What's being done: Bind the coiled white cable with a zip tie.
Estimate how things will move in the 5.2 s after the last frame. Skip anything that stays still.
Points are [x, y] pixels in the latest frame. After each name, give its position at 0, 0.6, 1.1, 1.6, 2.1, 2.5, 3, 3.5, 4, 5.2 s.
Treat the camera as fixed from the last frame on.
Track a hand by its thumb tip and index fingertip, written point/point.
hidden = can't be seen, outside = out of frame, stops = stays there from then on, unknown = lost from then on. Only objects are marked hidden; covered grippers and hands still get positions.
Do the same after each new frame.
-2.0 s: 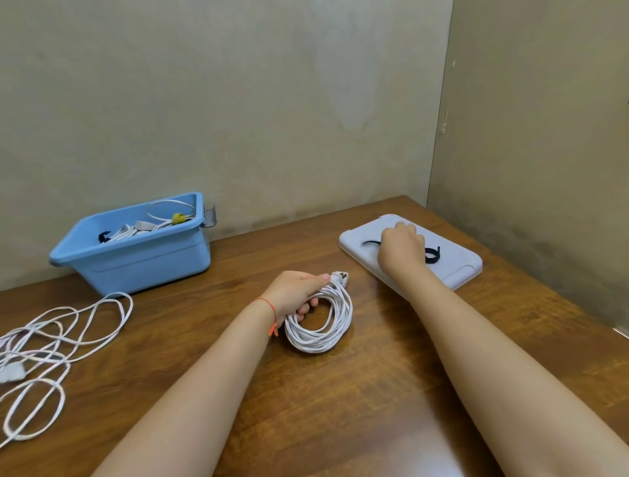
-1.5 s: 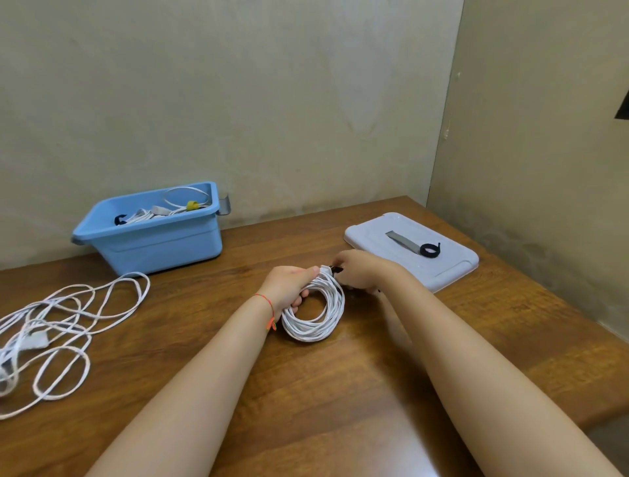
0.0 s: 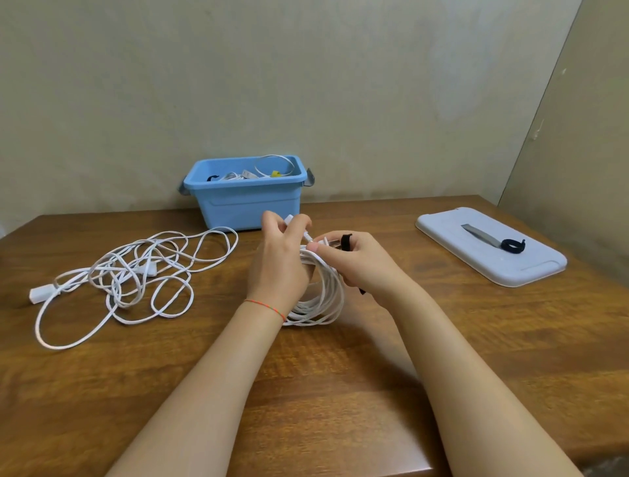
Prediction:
coiled white cable: [316, 288] [314, 286] [314, 284] [316, 300] [321, 282] [305, 264] [301, 261] [308, 261] [308, 272] [325, 289]
black cable tie strap: [347, 244] [344, 253] [345, 258] [341, 266] [350, 252] [348, 256] [314, 264] [317, 250] [324, 260] [332, 232]
left hand: [307, 250]/[304, 228] [300, 245]/[299, 240] [298, 251]/[300, 251] [328, 285]/[318, 291] [328, 263]/[320, 270] [314, 252]/[308, 261] [307, 219]/[296, 230] [303, 219]/[302, 239] [308, 230]/[303, 230] [331, 255]/[329, 244]
right hand: [312, 243]/[308, 253] [303, 257]/[314, 255] [328, 263]/[340, 266] [326, 273]/[341, 275] [325, 260]/[336, 239] [341, 242]/[341, 246] [320, 255]/[312, 279] [316, 245]/[324, 254] [321, 252]/[310, 255] [333, 234]/[328, 227]

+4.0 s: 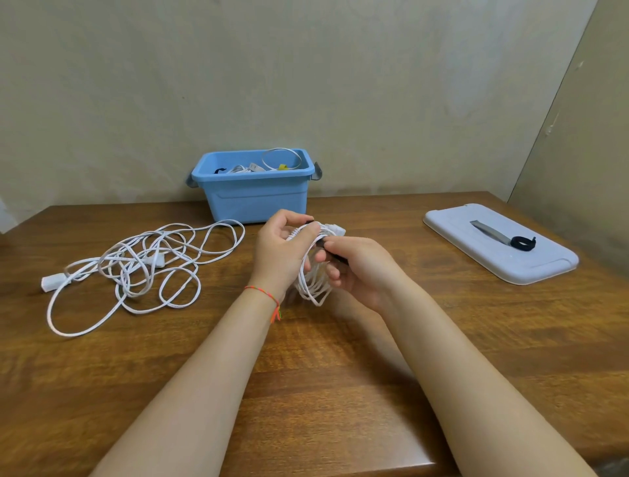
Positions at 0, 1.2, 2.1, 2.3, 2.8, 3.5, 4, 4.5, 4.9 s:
coiled white cable: [314, 266] [331, 283] [333, 290] [334, 290] [334, 290] [329, 273] [337, 244] [312, 212] [238, 101]
black cable tie strap: [331, 253] [341, 225] [340, 232] [344, 235] [346, 251] [344, 245] [336, 228] [289, 150] [260, 100]
left hand: [316, 223]/[311, 223] [338, 249]/[336, 238] [338, 253]/[331, 243] [342, 254]/[336, 245] [344, 255]/[335, 243] [333, 246]/[324, 227] [341, 242]/[336, 224] [267, 190]/[272, 193] [241, 178]/[237, 181]
right hand: [328, 245]/[317, 248] [341, 227]/[336, 221] [339, 233]/[334, 229] [340, 240]/[338, 241] [343, 246]/[339, 250] [341, 235]/[326, 253] [337, 225]/[327, 232] [308, 207]/[323, 213] [252, 103]/[259, 108]

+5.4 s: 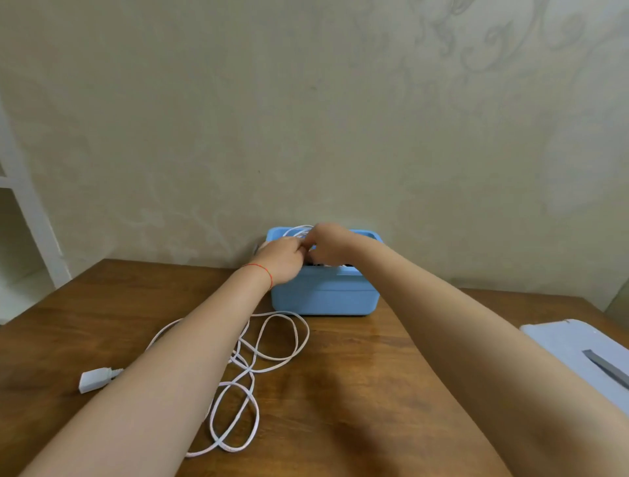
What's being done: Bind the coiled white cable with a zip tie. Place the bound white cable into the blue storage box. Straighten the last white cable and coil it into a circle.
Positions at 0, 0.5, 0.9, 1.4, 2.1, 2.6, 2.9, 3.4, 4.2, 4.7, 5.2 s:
coiled white cable: [300, 234] [317, 250] [329, 261] [317, 267] stops
long white extension cable: [244, 366] [244, 366] [244, 366] [244, 366] [331, 353] [349, 362] [359, 373] [375, 372] [373, 389] [362, 430] [379, 461]
left hand: [301, 246]/[305, 247] [324, 243]/[317, 256] [331, 256]/[323, 265] [309, 239]/[312, 245] [335, 395]/[320, 348] [327, 377]/[325, 363] [331, 379]/[335, 373] [323, 396]/[337, 376] [323, 359]/[323, 372] [394, 319]/[385, 356] [415, 351]/[415, 376]
right hand: [313, 247]/[308, 249] [328, 255]/[327, 256] [328, 262]/[334, 270] [356, 241]/[348, 247] [472, 366]/[463, 352] [418, 387]/[410, 385] [457, 384]/[446, 355] [496, 351]/[480, 359] [502, 353]/[498, 357] [478, 358]/[452, 348] [403, 389]/[406, 412]

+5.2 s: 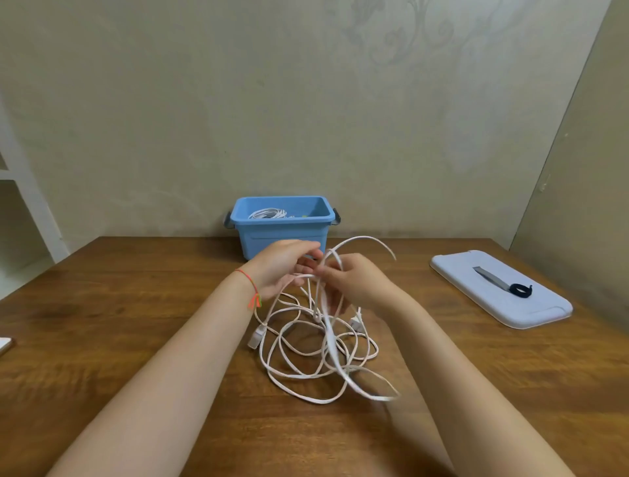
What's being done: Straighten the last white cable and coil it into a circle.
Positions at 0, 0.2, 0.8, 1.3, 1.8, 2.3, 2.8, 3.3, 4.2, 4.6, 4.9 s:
long white extension cable: [314, 332] [317, 334] [304, 307] [315, 323] [312, 327] [309, 321] [296, 312] [281, 317] [285, 312] [294, 313] [294, 307]
left hand: [322, 245]/[325, 262] [335, 257]/[331, 267] [196, 243]/[196, 239] [290, 290]/[300, 298] [309, 319]/[306, 323] [290, 238]/[298, 258] [227, 234]/[237, 238] [245, 208]/[256, 213] [217, 213]/[228, 222] [280, 243]/[284, 261] [250, 277]/[255, 285]
right hand: [315, 267]/[319, 283] [321, 288]/[309, 284] [418, 243]/[419, 258] [352, 284]/[349, 280] [342, 270]/[343, 266] [321, 269]/[327, 274] [388, 246]/[373, 241] [287, 261]/[274, 278] [298, 270]/[295, 279] [315, 232]/[321, 249] [368, 213]/[369, 224]

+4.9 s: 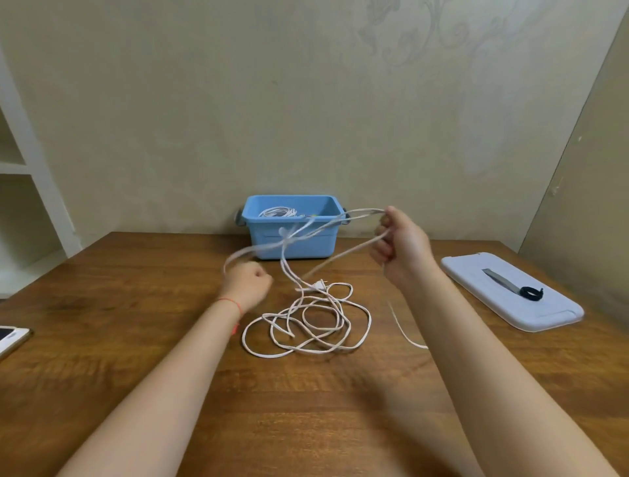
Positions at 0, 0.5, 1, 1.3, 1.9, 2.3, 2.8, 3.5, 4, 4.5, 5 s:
long white extension cable: [309, 305] [318, 314] [308, 310] [313, 312] [315, 312] [355, 312] [339, 313] [321, 298] [319, 285] [265, 281] [260, 282]
left hand: [263, 274]/[268, 283] [326, 247]/[323, 267] [252, 242]/[251, 224] [306, 261]/[309, 251] [283, 215]/[289, 224] [238, 256]/[241, 263] [263, 260]/[268, 252] [217, 229]/[234, 234] [273, 266]/[281, 258] [259, 276]/[253, 267] [355, 299]/[350, 283]
right hand: [382, 213]/[385, 224] [347, 250]/[343, 258] [372, 241]/[361, 243] [388, 234]/[379, 238] [338, 253]/[344, 257] [410, 273]/[404, 272] [355, 300]/[372, 311] [413, 286]/[416, 295] [393, 267]/[403, 259] [349, 274]/[352, 298] [460, 308]/[462, 304]

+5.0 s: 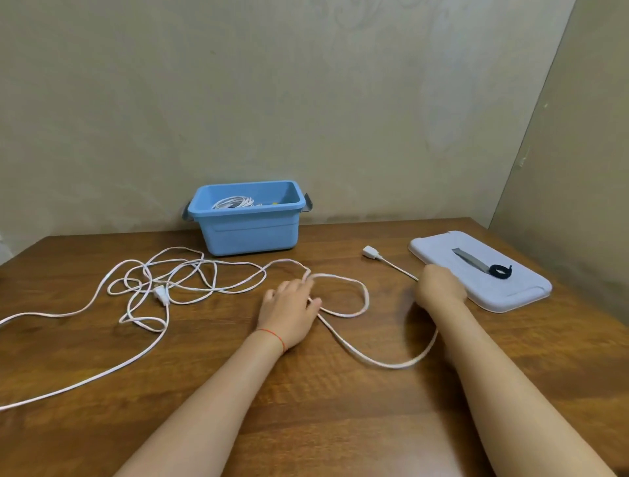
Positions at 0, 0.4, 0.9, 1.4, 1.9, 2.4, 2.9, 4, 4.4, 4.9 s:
long white extension cable: [211, 283] [211, 282] [192, 284] stops
left hand: [317, 294]/[312, 276] [287, 304]/[299, 276] [275, 263]/[279, 266] [279, 245]/[299, 258] [270, 254]/[295, 256] [271, 254]/[282, 252] [284, 256]/[288, 262] [280, 254]/[288, 257] [285, 252]/[274, 280] [250, 257]/[257, 271]
right hand: [429, 294]/[431, 289] [399, 291]/[402, 290] [374, 238]/[359, 237] [342, 264]/[333, 262] [346, 263]/[332, 270] [323, 263]/[320, 273] [325, 249]/[320, 263] [328, 245]/[328, 266] [315, 257]/[321, 279] [281, 302]/[284, 301]

